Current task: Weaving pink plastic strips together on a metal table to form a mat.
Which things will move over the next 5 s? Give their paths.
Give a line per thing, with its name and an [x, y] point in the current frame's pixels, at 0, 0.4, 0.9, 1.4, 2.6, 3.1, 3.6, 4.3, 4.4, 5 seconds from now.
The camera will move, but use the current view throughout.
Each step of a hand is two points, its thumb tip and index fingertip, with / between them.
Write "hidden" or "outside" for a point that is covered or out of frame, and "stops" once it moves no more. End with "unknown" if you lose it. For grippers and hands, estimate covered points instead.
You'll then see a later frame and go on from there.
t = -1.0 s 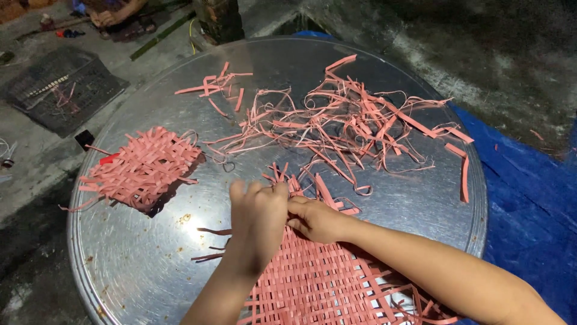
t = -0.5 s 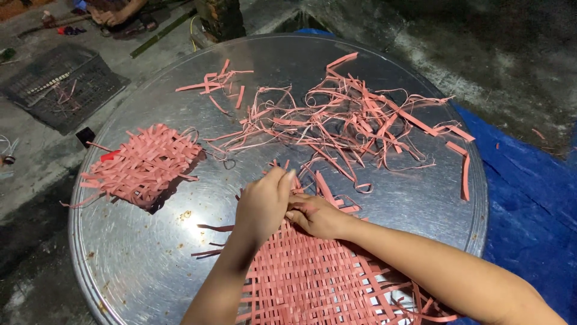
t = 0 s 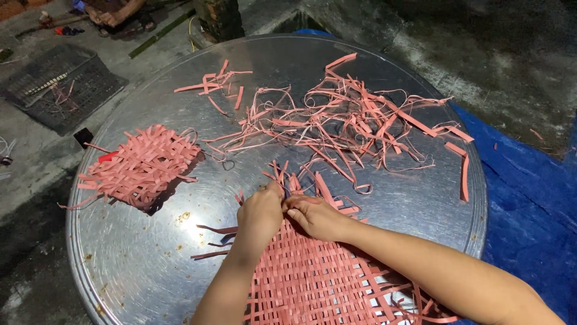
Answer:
left hand: [274, 202]/[276, 201] [277, 204]/[272, 203] [271, 205]/[274, 207] [277, 219]/[278, 222] [284, 232]/[274, 216] [275, 234]/[274, 216] [274, 234]/[275, 217] [273, 240]/[277, 234] [273, 242]/[279, 227] [252, 215]/[253, 227]
right hand: [285, 209]/[293, 215] [285, 208]/[292, 215] [288, 207]/[293, 216] [287, 208]/[282, 212] [295, 213]/[289, 211] [311, 217]/[308, 206] [313, 230]/[311, 217] [293, 216]/[294, 211] [284, 213]/[277, 214] [281, 217]/[267, 211]

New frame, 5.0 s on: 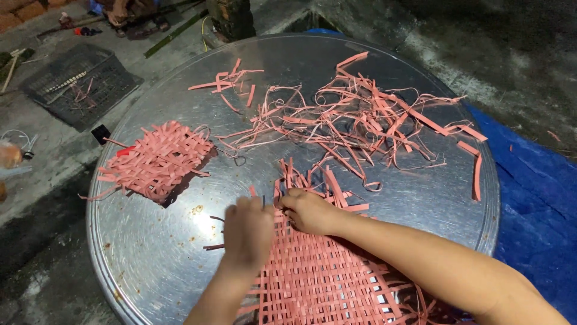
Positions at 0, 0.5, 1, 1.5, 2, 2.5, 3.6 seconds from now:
left hand: [263, 209]/[264, 221] [260, 206]/[263, 211] [269, 181]/[271, 188] [271, 200]/[273, 199] [269, 194]/[268, 195] [273, 207]/[276, 208] [273, 225]/[273, 230]
right hand: [291, 212]/[277, 206] [283, 218]/[283, 209] [283, 215]/[284, 211] [281, 214]/[284, 211] [279, 213]/[287, 214] stops

